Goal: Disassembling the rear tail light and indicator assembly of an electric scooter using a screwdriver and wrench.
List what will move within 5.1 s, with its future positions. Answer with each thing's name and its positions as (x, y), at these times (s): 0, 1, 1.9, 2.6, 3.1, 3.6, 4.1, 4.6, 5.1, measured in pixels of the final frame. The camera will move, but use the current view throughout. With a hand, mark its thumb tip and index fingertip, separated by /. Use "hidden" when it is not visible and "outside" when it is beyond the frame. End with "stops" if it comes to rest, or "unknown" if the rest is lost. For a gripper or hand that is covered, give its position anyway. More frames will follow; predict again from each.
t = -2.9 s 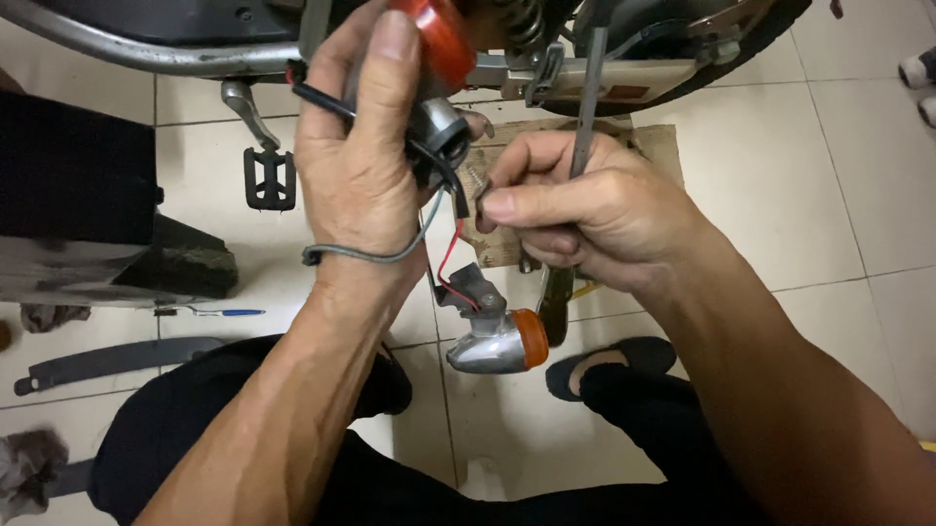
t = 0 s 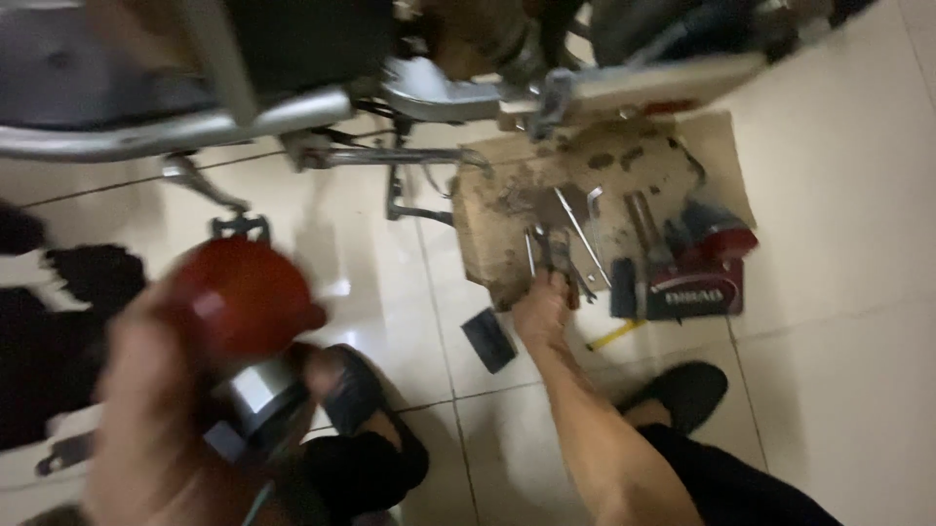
red-lens chrome indicator: (252, 336) (322, 390) (294, 280) (456, 349) (441, 334) hidden hidden hidden hidden
amber indicator on metal bracket: hidden outside outside outside (603, 485) (658, 510) outside (665, 466) (650, 411)
green-handled screwdriver: (532, 267) hidden hidden (545, 309) stops
left hand: (156, 300)/(231, 254) (199, 432)/(274, 296) (184, 297)/(276, 248) (442, 313)/(461, 326) (434, 310)/(432, 311) (447, 356)/(444, 340) (443, 374)/(445, 360) (440, 370)/(444, 361) (439, 346)/(436, 345)
right hand: (535, 300)/(540, 278) outside/(429, 461) (517, 438)/(503, 456) (711, 390)/(685, 414) (825, 369)/(793, 386) (842, 379)/(756, 353) (724, 356)/(641, 329) (753, 321)/(709, 295) (809, 298)/(779, 316)

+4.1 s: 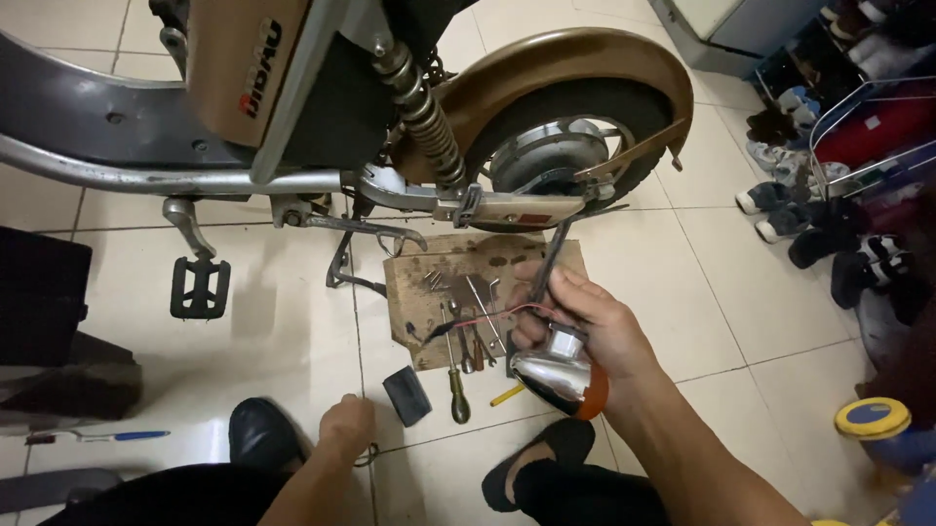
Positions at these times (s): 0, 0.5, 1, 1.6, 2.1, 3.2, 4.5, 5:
amber indicator on metal bracket: (559, 365) (530, 352) (523, 334) (594, 329) (610, 327) (395, 282) (266, 263) (309, 290)
green-handled screwdriver: (453, 368) (453, 368) (453, 368) (453, 368) (453, 368) (453, 368) (582, 292) (583, 309)
left hand: (362, 429)/(363, 418) (358, 427)/(361, 421) (360, 403)/(357, 402) (402, 328)/(399, 322) (398, 313)/(391, 345) (421, 255)/(424, 244) (289, 226)/(298, 241) (343, 266)/(351, 261)
right hand: (546, 276)/(516, 273) (559, 271)/(542, 260) (579, 266)/(571, 276) (628, 319)/(633, 260) (639, 307)/(635, 293) (467, 305)/(465, 278) (627, 320)/(609, 304) unknown

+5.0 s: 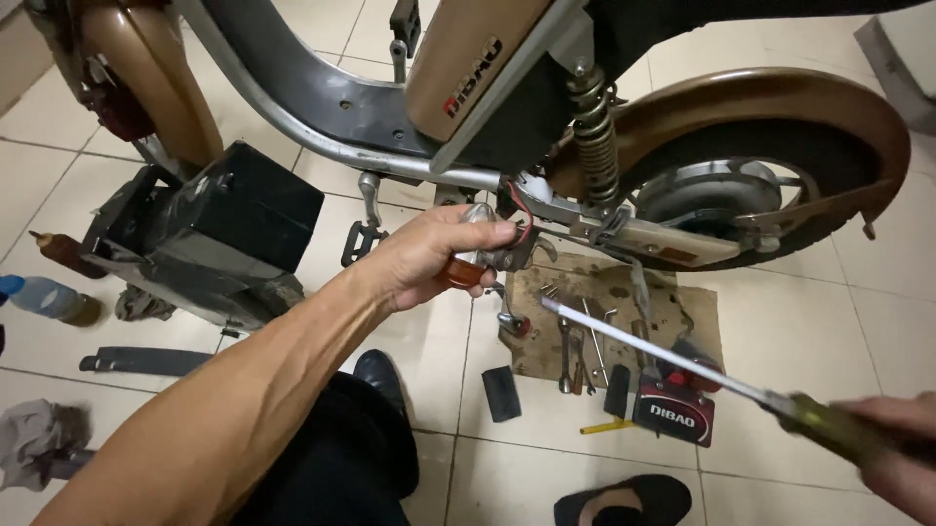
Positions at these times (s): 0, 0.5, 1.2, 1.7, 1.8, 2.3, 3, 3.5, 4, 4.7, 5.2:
green-handled screwdriver: (712, 346) (716, 366) (700, 373) (700, 379) (699, 379) (678, 389) (689, 378) (687, 383) (688, 387) (689, 403) (686, 399)
left hand: (513, 234)/(515, 234) (515, 239)/(522, 236) (517, 242)/(515, 239) (515, 242)/(508, 242) (516, 244)/(509, 243) (514, 241)/(509, 239) (516, 243)/(510, 240) (516, 246)/(509, 244) (530, 250)/(506, 243) (538, 259)/(511, 254) (531, 273)/(512, 261)

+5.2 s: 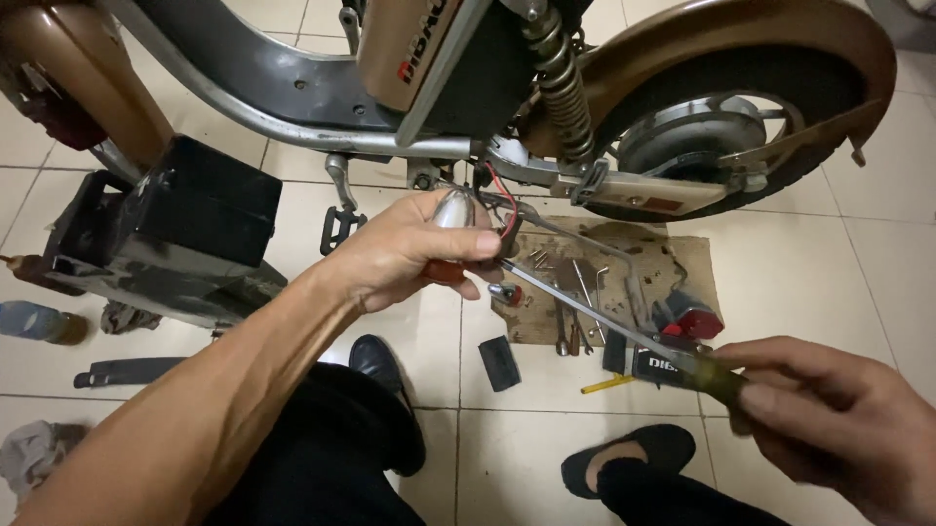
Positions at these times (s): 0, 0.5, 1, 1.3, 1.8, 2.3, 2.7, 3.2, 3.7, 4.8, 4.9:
amber indicator on metal bracket: (452, 234) (454, 230) (451, 236) (450, 227) (441, 236) (438, 236) (436, 225) (439, 233) (439, 229) (433, 225) (433, 224)
green-handled screwdriver: (676, 357) (679, 341) (675, 369) (684, 349) (680, 356) (674, 354) (669, 344) (663, 352) (648, 355) (657, 352) (666, 343)
left hand: (499, 246)/(480, 235) (501, 241)/(482, 236) (502, 260)/(485, 247) (495, 237)/(481, 237) (486, 249)/(471, 240) (485, 252)/(481, 240) (480, 244)/(460, 236) (486, 253)/(466, 242) (485, 253)/(466, 237) (479, 252)/(461, 236) (478, 249)/(463, 233)
right hand: (740, 398)/(707, 370) (714, 391)/(710, 324) (735, 430)/(718, 369) (726, 403)/(722, 353) (737, 424)/(725, 363) (737, 412)/(717, 362) (733, 416)/(713, 362) (730, 416)/(702, 370) (718, 409)/(704, 391) (728, 418)/(703, 378) (744, 397)/(722, 345)

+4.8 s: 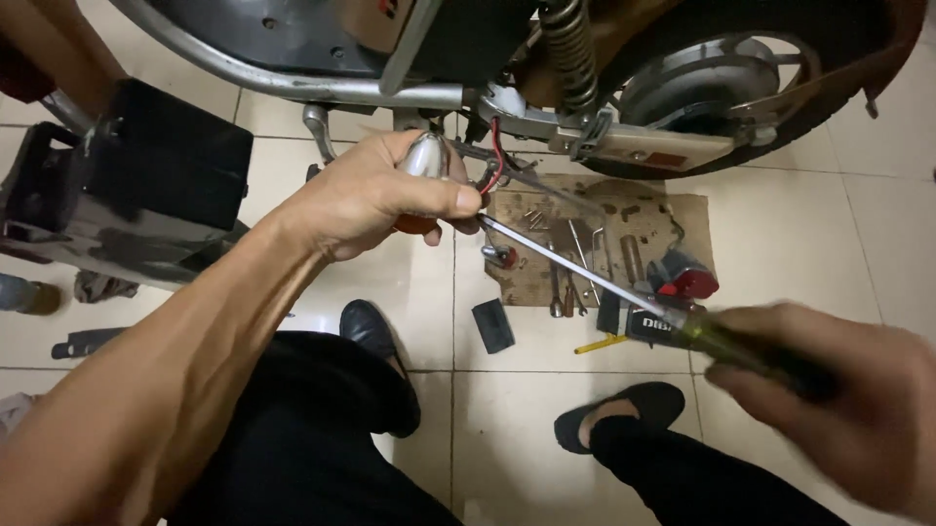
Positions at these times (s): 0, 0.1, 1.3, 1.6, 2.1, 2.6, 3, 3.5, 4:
amber indicator on metal bracket: (424, 178) (424, 177) (431, 181) (427, 173) (428, 171) (423, 164) (433, 184) (423, 177) (403, 161)
green-handled screwdriver: (663, 314) (673, 305) (666, 311) (658, 307) (665, 302) (665, 304) (658, 322) (661, 301) (646, 324)
left hand: (476, 209)/(455, 191) (475, 205)/(458, 188) (483, 206)/(465, 190) (485, 201)/(464, 188) (483, 192)/(447, 183) (479, 186)/(446, 176) (486, 210)/(467, 189) (481, 200)/(459, 186) (453, 163)/(436, 159)
right hand: (734, 381)/(709, 341) (753, 360)/(733, 306) (711, 370)/(704, 317) (704, 373)/(694, 318) (711, 352)/(706, 310) (709, 352)/(702, 312) (720, 377)/(685, 334) (700, 368)/(701, 312) (682, 367)/(671, 316)

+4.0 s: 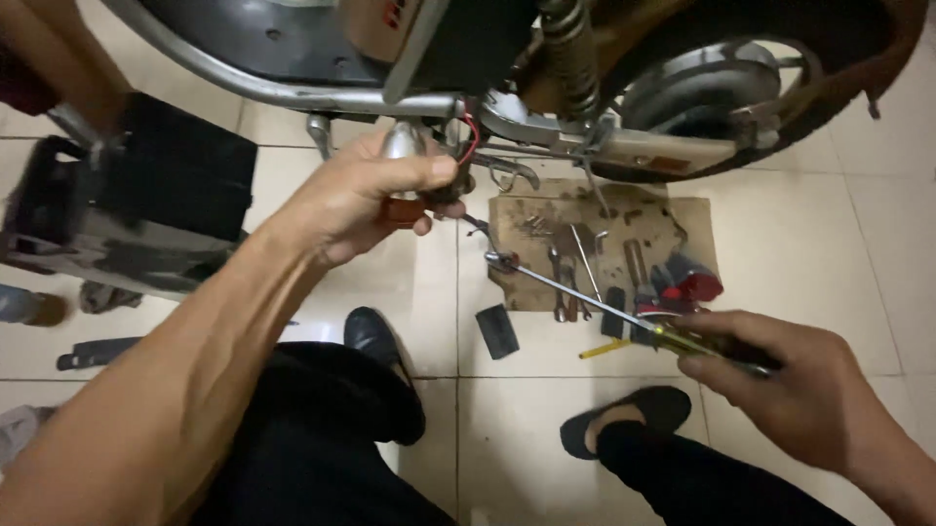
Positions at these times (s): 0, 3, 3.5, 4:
green-handled screwdriver: (651, 329) (542, 321) stops
red tail light with DIBAO plate: (679, 297) (720, 251) (699, 282) (699, 282)
right hand: (688, 372)/(676, 320) (688, 257)/(690, 266) (651, 265)/(657, 252) (639, 263)/(654, 255)

